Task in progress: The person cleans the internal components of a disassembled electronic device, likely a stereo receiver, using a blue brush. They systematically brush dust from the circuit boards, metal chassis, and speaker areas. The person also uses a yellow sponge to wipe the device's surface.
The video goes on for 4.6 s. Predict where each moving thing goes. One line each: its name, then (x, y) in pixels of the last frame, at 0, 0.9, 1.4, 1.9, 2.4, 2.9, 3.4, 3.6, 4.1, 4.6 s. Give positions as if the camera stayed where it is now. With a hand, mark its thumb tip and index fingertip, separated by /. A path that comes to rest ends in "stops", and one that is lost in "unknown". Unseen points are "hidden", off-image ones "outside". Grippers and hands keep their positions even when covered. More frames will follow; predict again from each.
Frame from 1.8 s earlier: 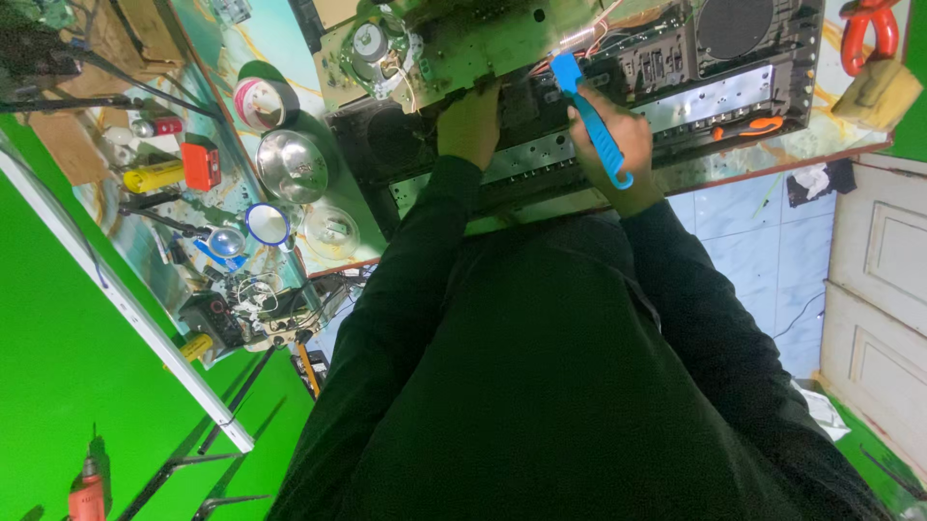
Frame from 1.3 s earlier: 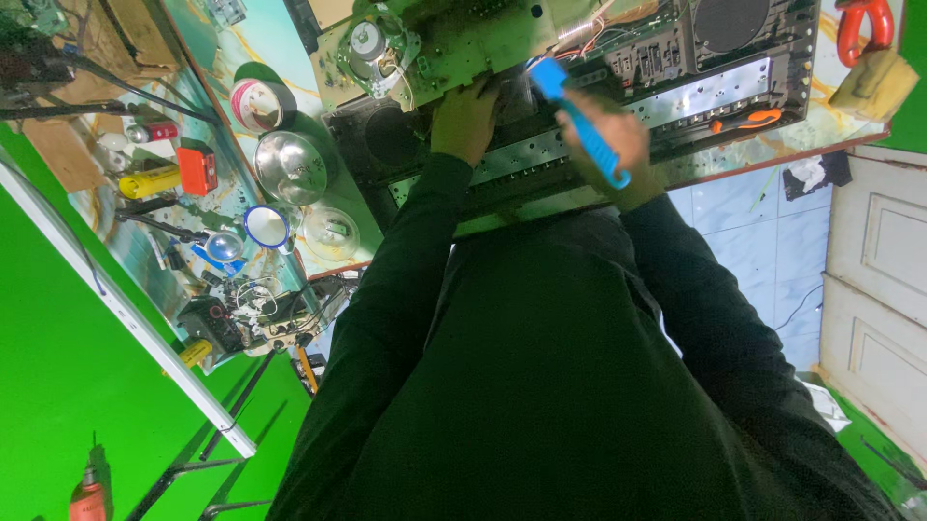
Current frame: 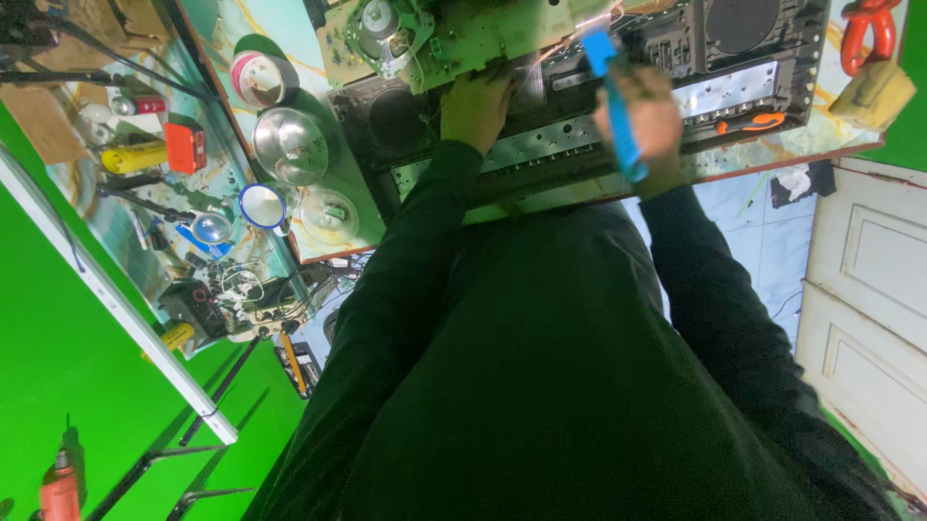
blue cleaning brush: (616, 104) (598, 101) (636, 77) (605, 102) (632, 85) (624, 85) (614, 108) (624, 89) (656, 68) (711, 91)
right hand: (594, 113)/(594, 84) (575, 99)/(578, 78) (602, 88)/(597, 60) (578, 102)/(572, 78) (611, 79)/(607, 56) (596, 92)/(594, 71) (605, 82)/(602, 61) (616, 82)/(613, 63) (626, 67)/(626, 56) (680, 81)/(683, 72)

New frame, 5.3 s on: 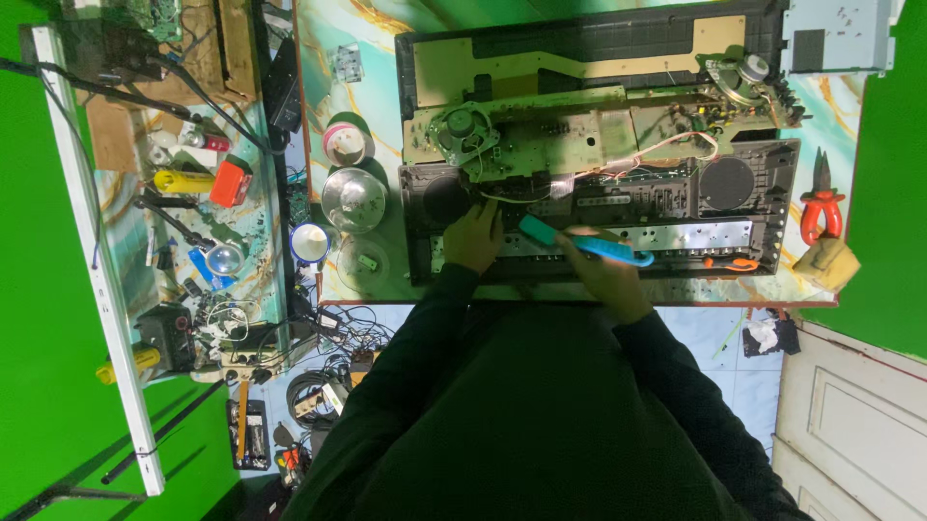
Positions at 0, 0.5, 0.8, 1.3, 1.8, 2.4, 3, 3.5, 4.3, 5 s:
blue cleaning brush: (587, 245) (574, 253) (569, 244) (559, 236) (557, 244) (566, 237) (543, 261) (556, 248) (529, 265) (516, 277)
left hand: (499, 216)/(494, 199) (495, 206)/(491, 206) (498, 220)/(491, 204) (503, 228)/(494, 211) (491, 230)/(495, 222) stops
right hand: (562, 245)/(567, 237) (552, 252)/(555, 240) (548, 248)/(550, 232) (543, 240)/(542, 224) (545, 250)/(540, 236) (550, 247)/(545, 228) (539, 257)/(538, 238) (534, 249)/(536, 230) (520, 265)/(510, 249) (511, 268)/(497, 251)

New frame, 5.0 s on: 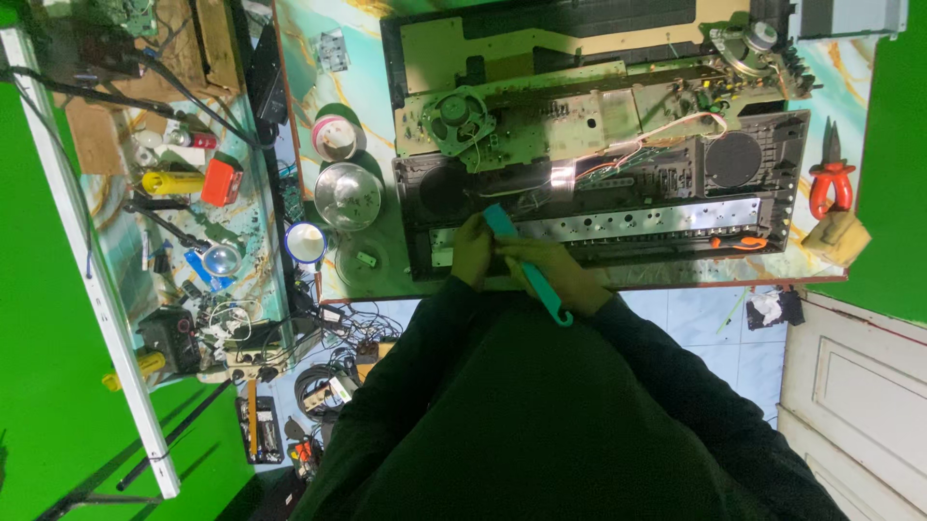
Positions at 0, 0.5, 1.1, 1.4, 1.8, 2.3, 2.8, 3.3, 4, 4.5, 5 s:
blue cleaning brush: (527, 266) (568, 232) (569, 234) (549, 246) (553, 229) (513, 248) (636, 244) (745, 267) (811, 207) (781, 198) (788, 202)
left hand: (491, 222)/(500, 212) (494, 215)/(502, 208) (491, 215)/(500, 208) (488, 212)/(497, 204) (476, 204)/(481, 196) (473, 202)/(479, 194) (512, 201)/(499, 180) (699, 235)/(698, 212) (814, 236)/(815, 214) (696, 241)/(683, 255) (572, 228)/(569, 224)
right hand: (521, 257)/(507, 240) (548, 232)/(542, 206) (553, 234)/(549, 209) (538, 242)/(532, 215) (544, 231)/(534, 201) (500, 253)/(496, 233) (642, 226)/(597, 224) (806, 296)/(783, 277) (838, 266)/(844, 257) (781, 241)/(800, 217) (687, 222)/(685, 218)

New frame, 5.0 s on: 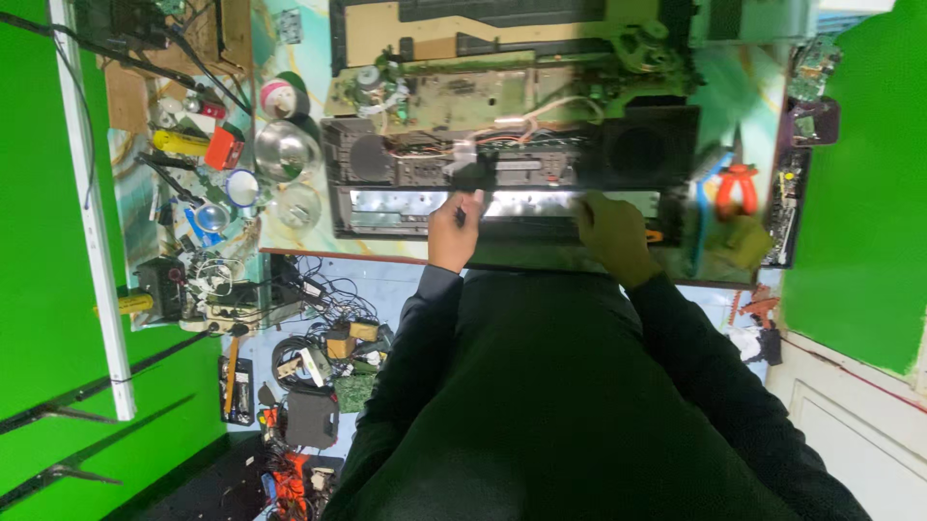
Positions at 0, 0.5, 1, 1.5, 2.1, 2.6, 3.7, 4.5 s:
left hand: (478, 201)/(478, 198) (439, 166)/(439, 141) (440, 152)/(441, 140) (440, 145)/(440, 139) (444, 154)/(439, 143) (447, 143)/(440, 137) (444, 169)/(422, 151) (422, 151)/(398, 142)
right hand: (579, 204)/(580, 202) (522, 162)/(526, 165) (534, 169)/(544, 170) (508, 157)/(527, 145) (523, 164)/(537, 147) (526, 145)/(534, 124) (525, 129)/(534, 92) (527, 148)/(537, 115)

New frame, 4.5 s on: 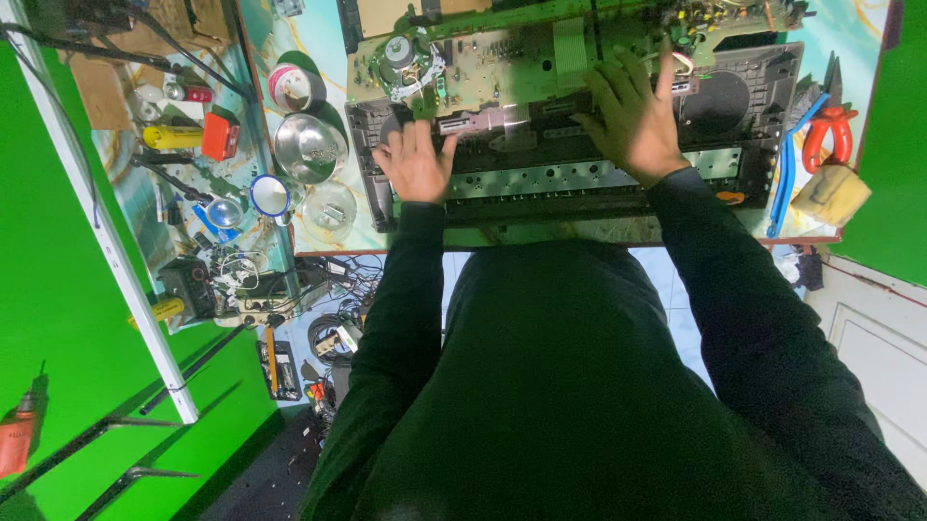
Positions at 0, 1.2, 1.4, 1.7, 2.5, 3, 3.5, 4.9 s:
left hand: (455, 133)/(426, 128) (445, 129)/(422, 111) (441, 129)/(420, 108) (438, 133)/(420, 98) (442, 138)/(408, 92) (444, 172)/(439, 166) (523, 212)/(513, 222) (772, 228)/(799, 204)
right hand: (584, 118)/(596, 78) (603, 120)/(609, 98) (598, 125)/(602, 102) (592, 123)/(596, 99) (611, 121)/(614, 88) (627, 163)/(628, 170) (657, 209)/(650, 227) (784, 224)/(790, 217)

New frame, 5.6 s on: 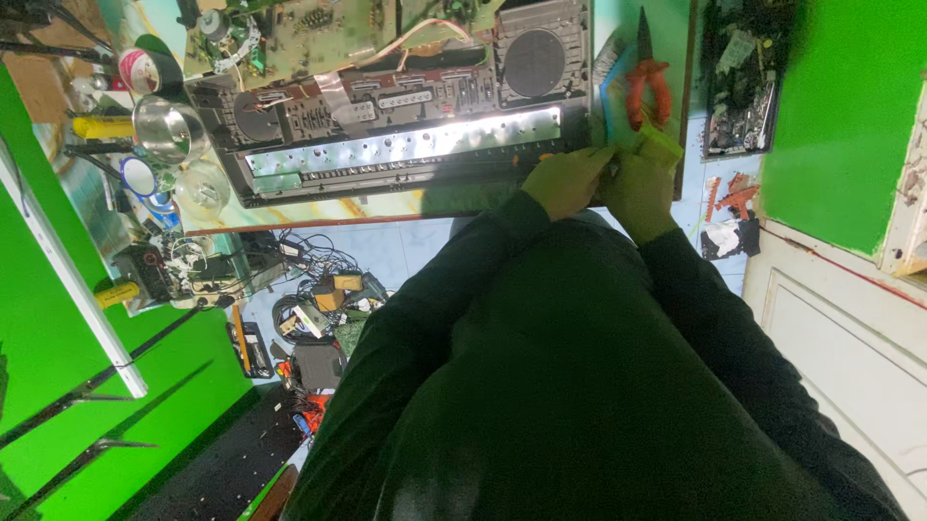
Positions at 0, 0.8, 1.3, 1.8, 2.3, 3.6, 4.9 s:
left hand: (598, 176)/(613, 143) (435, 156)/(432, 147) (408, 164)/(410, 163) (416, 159)/(416, 153) (436, 151)/(438, 146) (443, 155)/(440, 155) (433, 158)/(434, 159)
right hand: (611, 139)/(624, 102) (504, 112)/(515, 117) (532, 109)/(533, 113) (516, 107)/(522, 111) (494, 115)/(502, 106) (463, 149)/(480, 140) (458, 135)/(465, 140)

